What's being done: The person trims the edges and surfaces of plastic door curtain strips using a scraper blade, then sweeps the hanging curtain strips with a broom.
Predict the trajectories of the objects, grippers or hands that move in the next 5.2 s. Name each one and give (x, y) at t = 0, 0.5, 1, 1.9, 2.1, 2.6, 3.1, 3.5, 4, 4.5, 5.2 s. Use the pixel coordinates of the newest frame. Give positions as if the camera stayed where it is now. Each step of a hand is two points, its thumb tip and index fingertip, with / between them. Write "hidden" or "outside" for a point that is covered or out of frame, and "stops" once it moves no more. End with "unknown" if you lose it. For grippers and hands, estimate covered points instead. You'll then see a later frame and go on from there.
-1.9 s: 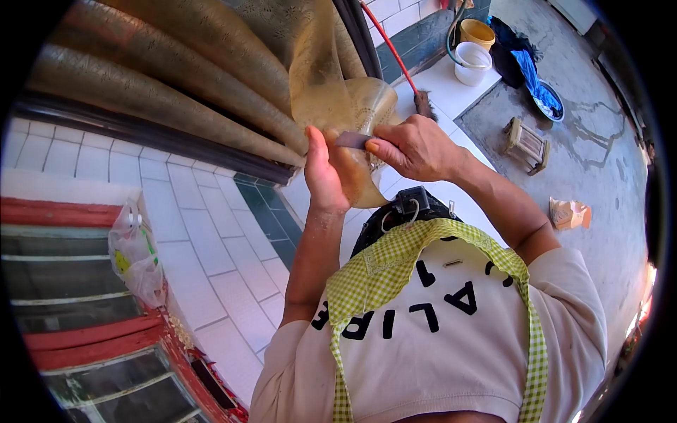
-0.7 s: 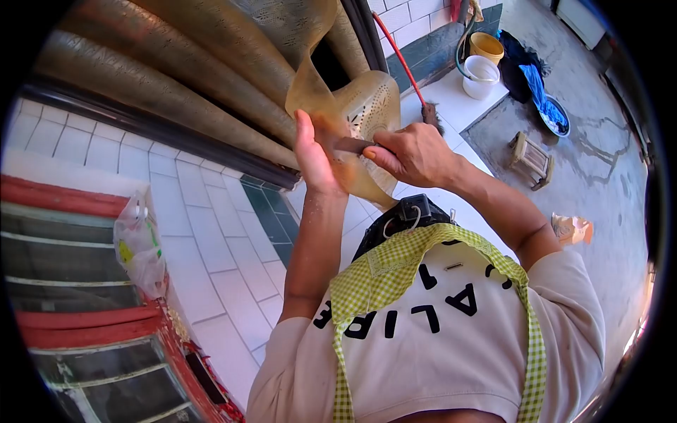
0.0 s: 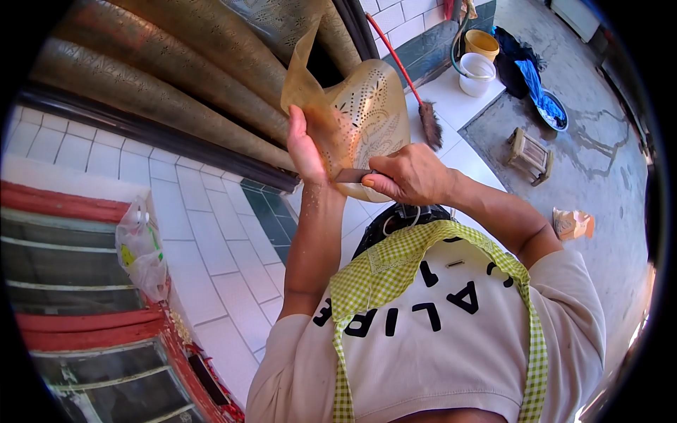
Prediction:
green-handled scraper knife: (373, 177) (388, 172) (396, 138) (426, 128) (429, 141) (428, 129) (420, 98) (400, 119) (419, 123) (425, 128) (410, 121)
translucent yellowish plastic curtain strip: (336, 114) (325, 117) (321, 108) (327, 113) (317, 114) (320, 117) (325, 113) (333, 137) (337, 143) (345, 145) (365, 135)
left hand: (288, 109)/(321, 92) (276, 108)/(306, 86) (264, 101)/(295, 81) (251, 97)/(278, 88) (233, 117)/(264, 102) (280, 86)/(320, 55) (283, 87)/(340, 59) (298, 95)/(360, 81) (326, 131)/(402, 148) (312, 122)/(365, 99) (359, 128)/(331, 97)
right hand: (367, 185)/(384, 177) (378, 182)/(390, 175) (387, 148)/(392, 152) (404, 123)/(403, 128) (405, 134)/(405, 138) (402, 126)/(402, 133) (417, 96)/(422, 99) (405, 114)/(398, 127) (421, 130)/(424, 120) (426, 141)/(429, 127) (392, 149)/(395, 142)

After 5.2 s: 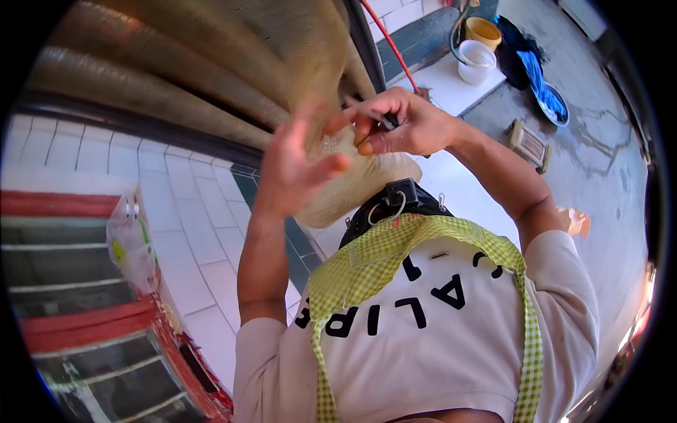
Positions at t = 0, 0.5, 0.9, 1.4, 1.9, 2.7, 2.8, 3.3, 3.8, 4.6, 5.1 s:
green-handled scraper knife: (385, 122) (383, 59) (359, 66) (376, 78) (383, 91) (364, 72) (382, 86) (437, 109) (368, 130) (358, 128) (365, 120)
translucent yellowish plastic curtain strip: (333, 137) (329, 121) (321, 124) (324, 125) (324, 127) (319, 109) (313, 107) (319, 112) (366, 90) (345, 70) (347, 67)
left hand: (324, 132)/(300, 96) (296, 71)/(327, 75) (298, 70)/(349, 81) (303, 72)/(347, 83) (311, 76)/(353, 90) (288, 59)/(338, 67) (280, 53)/(332, 65) (298, 78)/(315, 77) (348, 103)/(369, 91) (318, 111)/(342, 88) (321, 110)/(349, 89)
right hand: (363, 153)/(367, 145) (378, 63)/(396, 57) (358, 75)/(390, 53) (374, 90)/(402, 66) (384, 101)/(409, 76) (366, 85)/(396, 53) (379, 94)/(406, 62) (427, 104)/(423, 103) (368, 132)/(379, 134) (354, 127)/(363, 131) (363, 124)/(368, 129)

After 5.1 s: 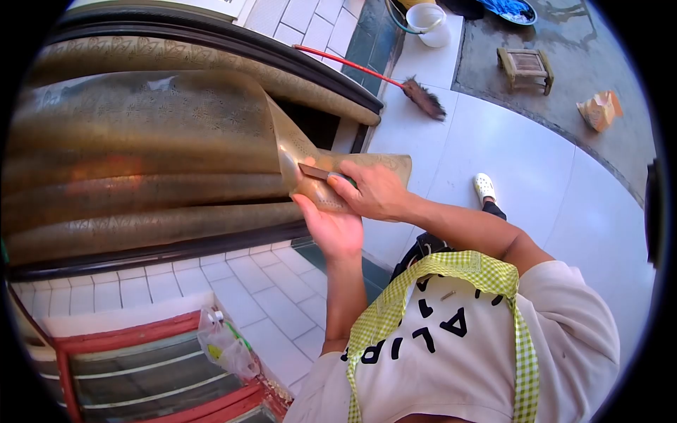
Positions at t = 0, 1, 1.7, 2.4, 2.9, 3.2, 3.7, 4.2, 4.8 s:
green-handled scraper knife: (334, 177) (422, 164) (286, 154) (275, 162) (256, 175) (265, 186) (277, 227) (253, 196) (257, 194)
translucent yellowish plastic curtain strip: (288, 148) (275, 168) (275, 207) (262, 220) (266, 207) (265, 213) (253, 224) stops
left hand: (290, 197)/(303, 162) (252, 202)/(259, 173) (203, 201)/(211, 190) (273, 240)/(267, 218) (276, 242)/(264, 206) (273, 251)/(258, 211) (270, 267)/(253, 219) (270, 260)/(252, 215) (268, 260)/(249, 213)
right hand: (332, 183)/(344, 180) (390, 121)/(392, 138) (269, 165)/(277, 171) (220, 165)/(243, 157) (250, 179)/(265, 173) (261, 191)/(275, 185) (279, 229)/(287, 217) (253, 202)/(264, 189) (256, 199)/(271, 188)

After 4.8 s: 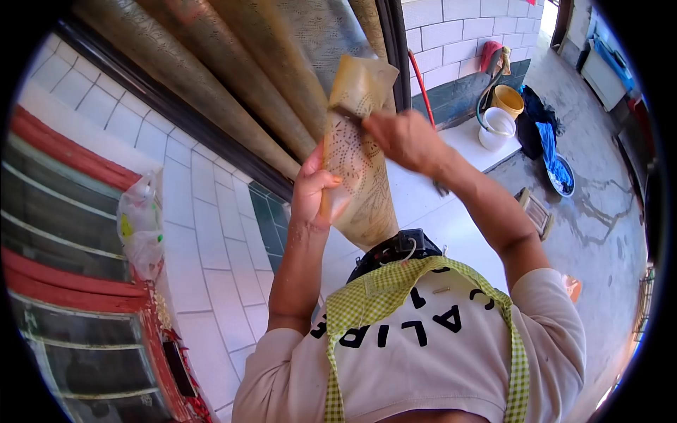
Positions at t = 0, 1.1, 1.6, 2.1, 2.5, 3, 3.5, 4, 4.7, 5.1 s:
green-handled scraper knife: (365, 123) (363, 138) (366, 167) (376, 175) (376, 163) (372, 162) (378, 157) (392, 188) (434, 85) (410, 138)
translucent yellowish plastic curtain strip: (351, 143) (345, 123) (345, 135) (351, 141) (349, 138) (354, 141) (357, 144) (356, 154) (374, 122) (368, 158)
left hand: (334, 181)/(347, 129) (293, 136)/(348, 120) (317, 131)/(339, 124) (320, 134)/(341, 127) (320, 132)/(339, 127) (332, 136)/(350, 131) (332, 133)/(348, 131) (327, 135)/(343, 132) (392, 201)/(381, 173) (329, 170)/(369, 139)
right hand: (365, 126)/(377, 130) (364, 135)/(382, 136) (366, 168)/(380, 161) (374, 175)/(391, 171) (377, 160)/(393, 157) (375, 161)/(391, 161) (379, 157)/(396, 152) (392, 186)/(397, 181) (409, 87)/(380, 84) (394, 93)/(384, 98)

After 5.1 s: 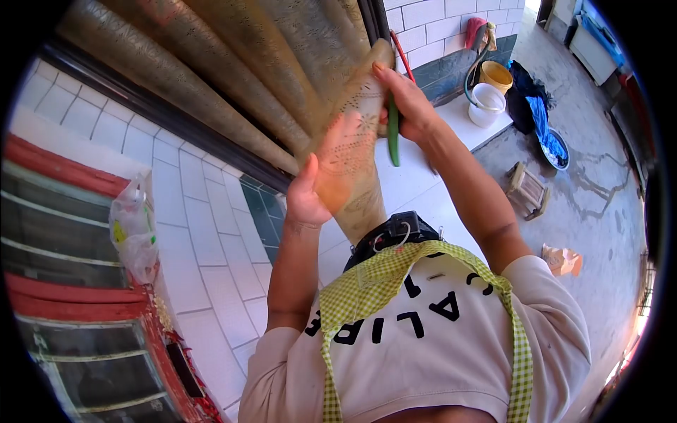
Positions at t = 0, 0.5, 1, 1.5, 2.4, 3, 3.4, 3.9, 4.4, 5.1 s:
green-handled scraper knife: (392, 114) (421, 189) (356, 138) (369, 106) (395, 86) (364, 140) (362, 157) (374, 120) (368, 142) (356, 157)
translucent yellowish plastic curtain strip: (349, 137) (336, 127) (346, 113) (348, 121) (349, 120) (345, 118) (338, 121) stops
left hand: (306, 153)/(348, 118) (266, 131)/(315, 99) (282, 124)/(336, 98) (288, 124)/(335, 103) (264, 138)/(333, 100) (260, 146)/(334, 98) (252, 150)/(322, 97) (249, 151)/(319, 99) (248, 148)/(318, 95) (247, 148)/(317, 91)
right hand: (372, 70)/(363, 76) (427, 169)/(413, 160) (362, 148)/(353, 128) (374, 119)/(368, 100) (399, 74)/(399, 91) (365, 131)/(368, 137) (366, 146)/(374, 156) (376, 104)/(382, 126) (370, 127)/(377, 142) (356, 143)/(364, 150)

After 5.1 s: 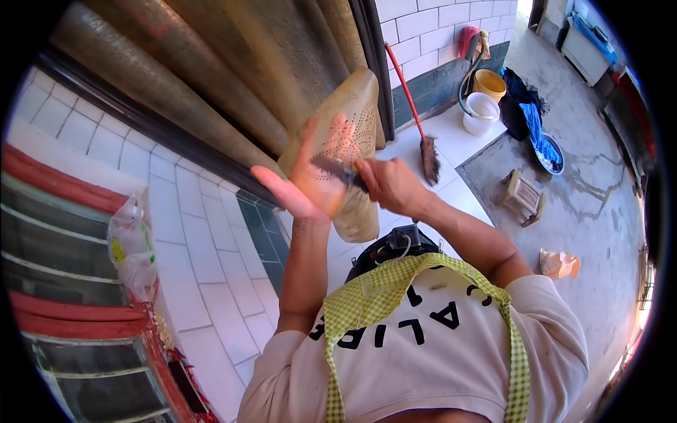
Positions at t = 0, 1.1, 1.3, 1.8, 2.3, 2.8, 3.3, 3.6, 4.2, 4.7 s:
green-handled scraper knife: (355, 179) (362, 167) (370, 145) (371, 142) (393, 133) (377, 123) (341, 180) (342, 182) (350, 125) (340, 136)
translucent yellowish plastic curtain strip: (336, 146) (336, 145) (339, 148) (338, 150) (332, 137) (334, 144) (322, 134) (322, 135) (325, 140) (323, 142)
left hand: (247, 172)/(316, 113) (247, 177)/(316, 118) (248, 176)/(317, 116) (248, 178)/(318, 122) (243, 177)/(322, 117) (253, 163)/(310, 106) (242, 163)/(300, 101) (242, 162)/(296, 103) (249, 168)/(306, 105) (243, 178)/(316, 110)
right hand: (356, 165)/(363, 171) (366, 148)/(368, 161) (371, 135)/(375, 151) (370, 136)/(371, 144) (393, 109)/(389, 122) (372, 128)/(376, 115) (349, 192)/(344, 172) (348, 190)/(345, 179) (352, 135)/(355, 127) (344, 145)/(340, 131)

